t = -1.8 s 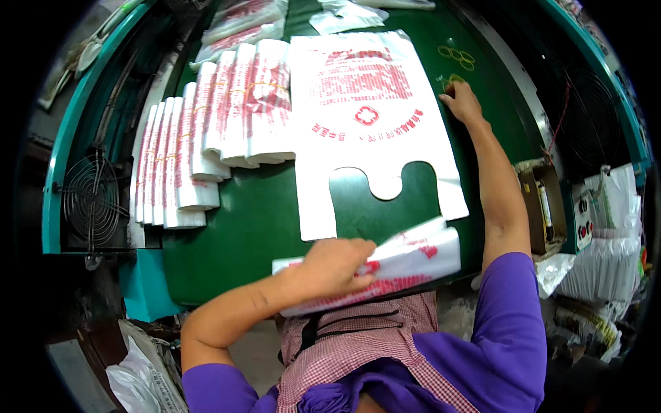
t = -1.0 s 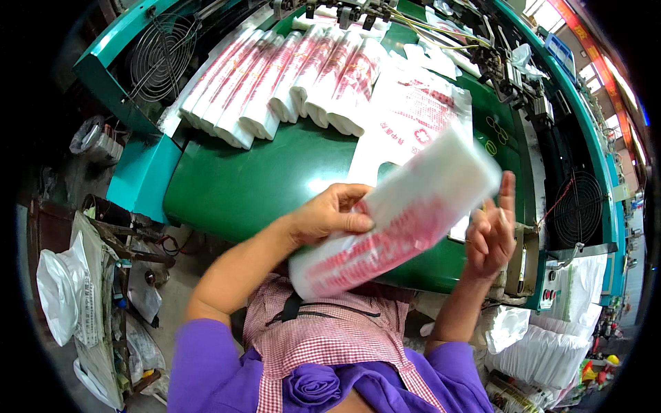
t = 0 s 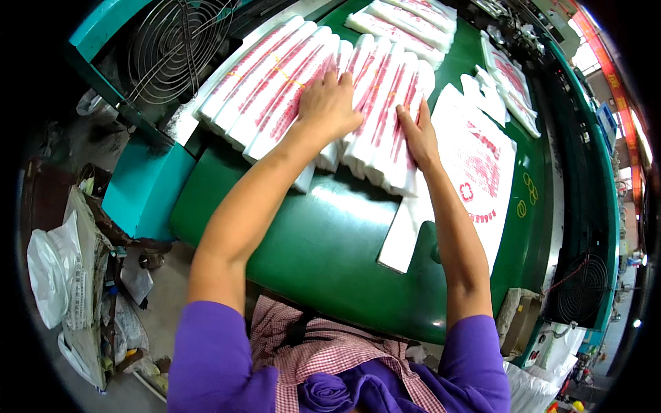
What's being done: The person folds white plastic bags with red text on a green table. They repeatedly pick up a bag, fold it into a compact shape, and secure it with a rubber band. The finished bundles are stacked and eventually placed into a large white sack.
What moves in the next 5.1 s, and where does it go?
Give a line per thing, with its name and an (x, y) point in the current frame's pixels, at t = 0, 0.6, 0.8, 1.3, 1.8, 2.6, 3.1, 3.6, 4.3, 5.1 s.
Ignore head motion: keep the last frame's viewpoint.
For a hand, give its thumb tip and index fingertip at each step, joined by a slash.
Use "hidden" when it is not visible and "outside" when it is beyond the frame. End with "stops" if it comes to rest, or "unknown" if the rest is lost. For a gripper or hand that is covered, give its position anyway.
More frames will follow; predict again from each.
white plastic bag bundle with red print: (409, 129) (410, 124) (417, 109) (419, 97) stops
white plastic bag bundle with red print: (470, 173) (466, 173) (471, 174) (461, 217) (467, 231) (450, 233) (448, 232) (443, 231) (413, 272) (414, 278)
stack of folded bag bundles: (310, 98) (318, 99) (324, 95) (324, 87) stops
left hand: (355, 110)/(343, 70) (382, 189)/(399, 167) (387, 158)/(400, 140) (341, 295)/(380, 264) (365, 257)/(379, 257) (399, 250)/(415, 239) (422, 244)/(415, 236) (400, 257)/(413, 249) (404, 274)/(417, 272) (408, 275)/(422, 247)
right hand: (400, 103)/(412, 97) (441, 247)/(449, 219) (458, 228)/(455, 210) (421, 305)/(434, 274) (436, 337)/(464, 304) (419, 265)/(427, 254) (440, 282)/(455, 252) (438, 322)/(438, 300) (442, 308)/(427, 296) (457, 264)/(456, 258)

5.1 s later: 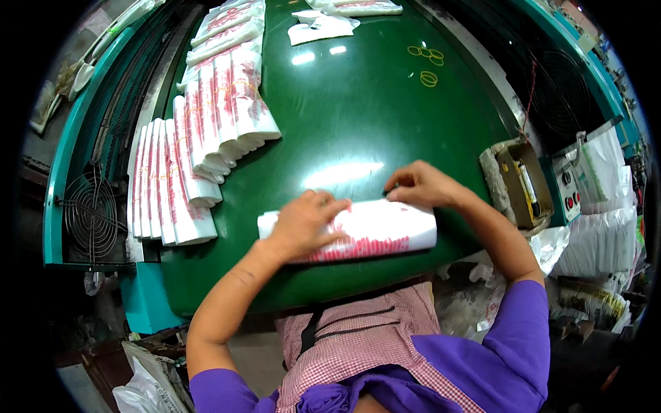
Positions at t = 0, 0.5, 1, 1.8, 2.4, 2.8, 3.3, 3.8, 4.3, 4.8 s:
white plastic bag bundle with red print: (351, 231) (313, 239) (310, 225) (322, 200) (276, 88) (274, 124) (252, 121) (255, 94) (254, 98) (263, 102)
white plastic bag bundle with red print: hidden (218, 63) (218, 63) (218, 63) (218, 63) (218, 63) (218, 63) (218, 63) (264, 28) (241, 41)
stack of folded bag bundles: (194, 150) (194, 150) (194, 150) (194, 150) (201, 154) (197, 173) (196, 152) (206, 131) (200, 139) (202, 139)
yellow rubber band: (429, 78) (415, 86) hidden hidden hidden hidden hidden hidden hidden hidden
left hand: (343, 233)/(339, 200) (315, 258)/(309, 237) (293, 244)/(308, 201) (289, 197)/(285, 177) (225, 119)/(203, 111) (225, 152)/(204, 132) (148, 215)/(149, 221) (282, 149)/(278, 140) (286, 150)/(281, 139) (345, 156)/(289, 110)
right hand: (392, 187)/(393, 180) (413, 89)/(412, 87) (413, 169)/(400, 140) (344, 189)/(344, 156) (234, 102)/(258, 61) (242, 135)/(263, 85) (228, 142)/(264, 103) (279, 76)/(269, 51) (310, 25)/(311, 22) unknown

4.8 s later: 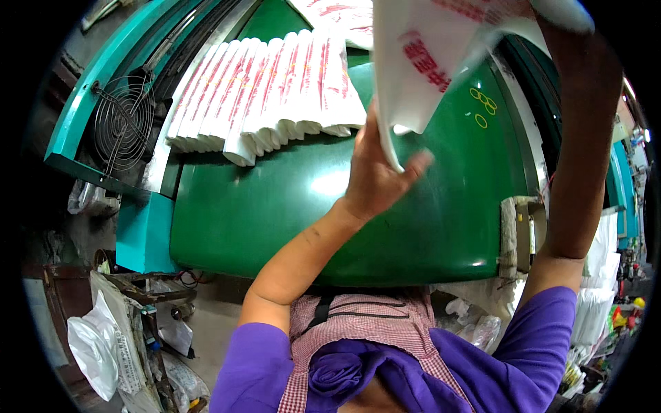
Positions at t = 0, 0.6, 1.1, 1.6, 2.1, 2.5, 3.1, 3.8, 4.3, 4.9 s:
white plastic bag bundle with red print: (434, 46) (412, 194) (421, 200) (416, 192) (419, 184) (413, 228) (410, 234) (401, 246) (405, 201) (376, 227)
yellow rubber band: (481, 121) (481, 121) (481, 121) (481, 121) (481, 121) (481, 121) (481, 121) (481, 121) (456, 166) (392, 259)
left hand: (426, 163)/(394, 106) (312, 256)/(310, 223) (378, 227)/(371, 222) (381, 257)/(400, 246) (381, 236)/(399, 213) (362, 257)/(372, 250) (406, 230)/(411, 214) (400, 252)/(399, 219) (391, 213)/(384, 192) (369, 211)/(359, 187)

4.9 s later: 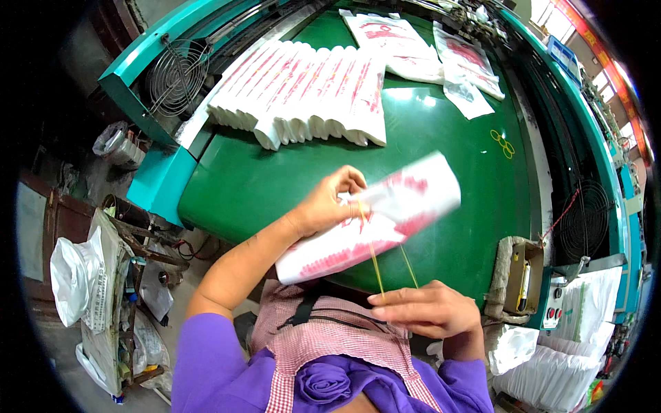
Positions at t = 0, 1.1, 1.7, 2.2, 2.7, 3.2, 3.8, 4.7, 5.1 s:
stack of folded bag bundles: (299, 93) (286, 180) (277, 177) (270, 162) (223, 128) (235, 122) (229, 164) (217, 164) (225, 163)
large white sack: (76, 279) (76, 279) (76, 279) (76, 279) (76, 279) (76, 279) (76, 279) (76, 279) (206, 155)
left hand: (368, 209)/(365, 186) (239, 178)/(224, 154) (250, 169)/(253, 152) (248, 168)/(250, 152) (199, 152)/(188, 141) (204, 154)/(184, 151) (195, 180)/(159, 191) (264, 116)/(265, 98) (277, 118)/(267, 126)
right hand: (420, 293)/(410, 264) (362, 196)/(410, 172) (341, 193)/(377, 173) (358, 159)/(389, 132) (326, 109)/(338, 75) (289, 85)/(284, 56) (252, 136)/(253, 95) (271, 133)/(269, 111) (240, 112)/(242, 106)

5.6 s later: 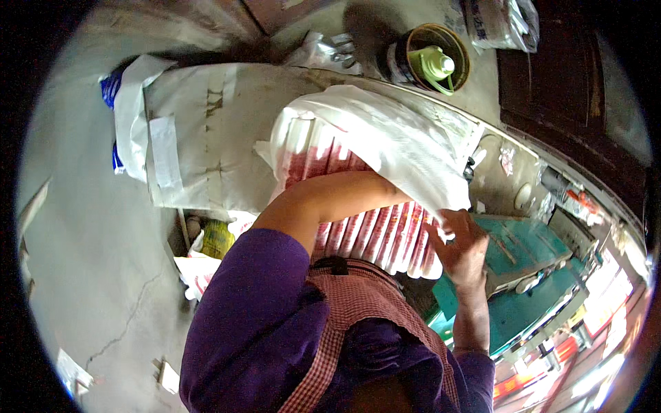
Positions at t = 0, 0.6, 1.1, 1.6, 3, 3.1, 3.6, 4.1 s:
stack of folded bag bundles: (362, 212) (350, 209) (379, 204) (398, 185) (396, 172) (400, 172) (387, 182) (387, 202)
large white sack: (377, 150) (380, 132) (361, 146) (361, 161) (374, 183) (377, 211) (398, 214) (344, 154)
left hand: (437, 206)/(434, 198) (296, 161)/(282, 127) (303, 217)/(273, 202) (319, 231)/(294, 212) (416, 248)/(430, 238) (415, 242)/(428, 231) (393, 216)/(421, 201) (225, 118)/(220, 79)
right hand: (426, 227)/(436, 214) (310, 157)/(310, 142) (345, 169)/(336, 145) (335, 212)/(314, 205) (433, 225)/(432, 220) (450, 237)/(446, 235) (452, 245)/(460, 223) (453, 254)/(465, 242)

